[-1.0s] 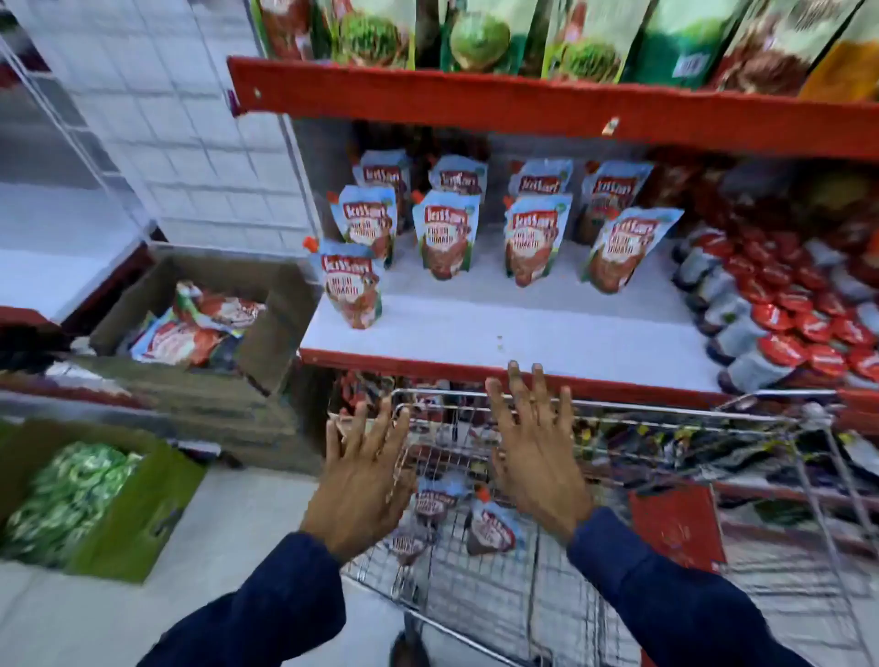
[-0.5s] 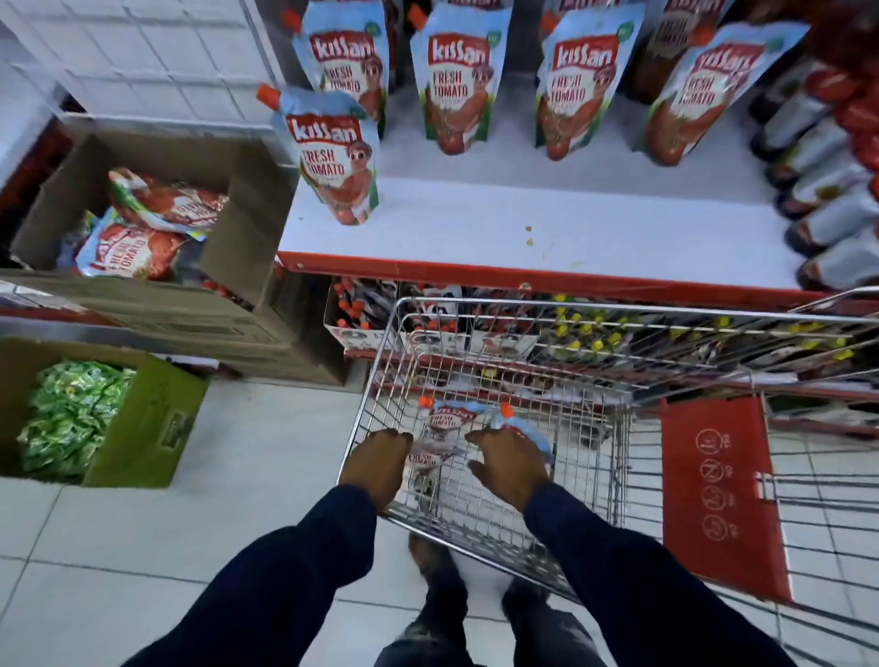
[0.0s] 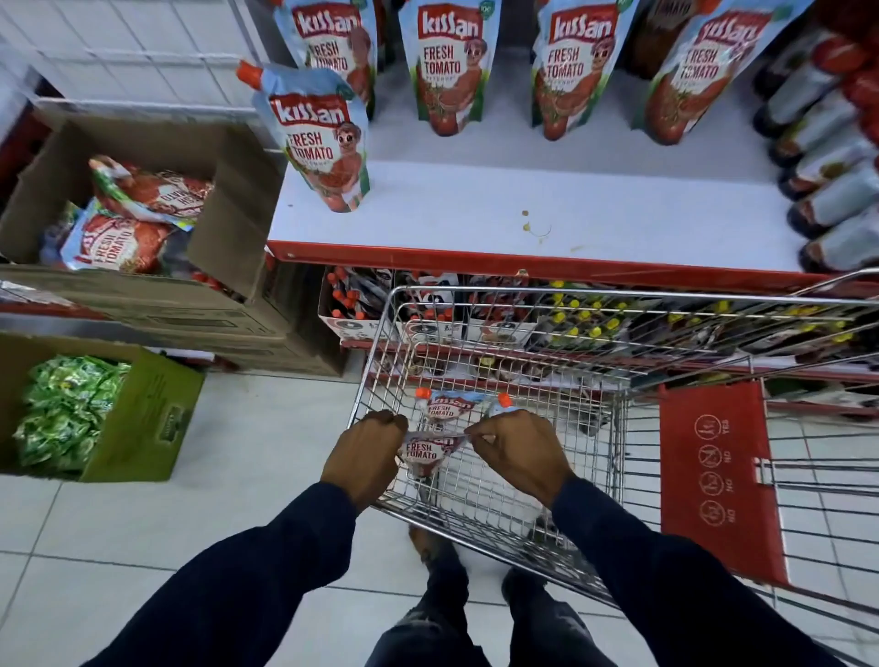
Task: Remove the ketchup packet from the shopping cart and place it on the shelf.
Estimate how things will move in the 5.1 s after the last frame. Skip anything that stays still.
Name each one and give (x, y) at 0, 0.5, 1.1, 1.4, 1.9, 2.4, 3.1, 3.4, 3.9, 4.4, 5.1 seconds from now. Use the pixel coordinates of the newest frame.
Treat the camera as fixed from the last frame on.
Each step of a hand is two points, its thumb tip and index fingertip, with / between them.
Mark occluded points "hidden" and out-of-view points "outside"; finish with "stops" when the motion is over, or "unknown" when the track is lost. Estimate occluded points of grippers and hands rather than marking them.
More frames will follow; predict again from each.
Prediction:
Kissan fresh tomato ketchup pouch: (426, 454) (459, 323) (442, 148) (438, 149) (436, 153) (441, 142) stops
Kissan fresh tomato ketchup pouch: (446, 408) (446, 408) (446, 408) (446, 408) (446, 408) (446, 408) (449, 406) (467, 385) (514, 292) (617, 141) (604, 154)
left hand: (373, 452)/(399, 437) (384, 315)/(421, 276) (382, 95)/(410, 71) (384, 101)/(405, 79) (400, 106)/(410, 81) (439, 317)/(453, 231) (407, 397)/(418, 402) (414, 388)/(433, 379) (463, 260)/(480, 238) (570, 79)/(581, 71) (580, 108)/(590, 76)
right hand: (474, 435)/(464, 433) (535, 274)/(529, 267) (511, 86)/(512, 92) (498, 86)/(498, 89) (496, 114)/(507, 78) (502, 300)/(520, 225) (495, 408)/(490, 406) (509, 366)/(503, 368) (583, 251)/(573, 243) (708, 77)/(704, 78) (675, 116)/(684, 78)

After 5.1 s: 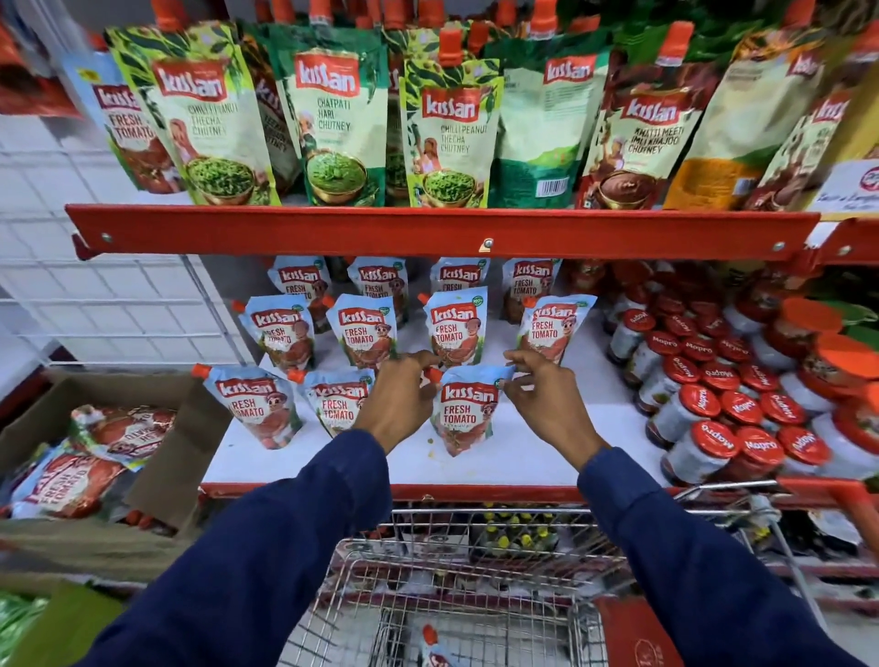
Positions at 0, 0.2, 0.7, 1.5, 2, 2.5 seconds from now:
Kissan fresh tomato ketchup pouch: (437, 653) (437, 653) (437, 653) outside (534, 535) (596, 413)
left hand: (433, 385)/(440, 363) (440, 459)/(445, 396) (409, 647)/(432, 589) (428, 650)/(444, 626) (489, 500)/(500, 475) (563, 384)/(565, 372)
right hand: (505, 384)/(508, 358) (513, 429)/(541, 373) (473, 643)/(497, 593) (496, 654)/(492, 649) (584, 494)/(574, 483) (642, 376)/(628, 371)

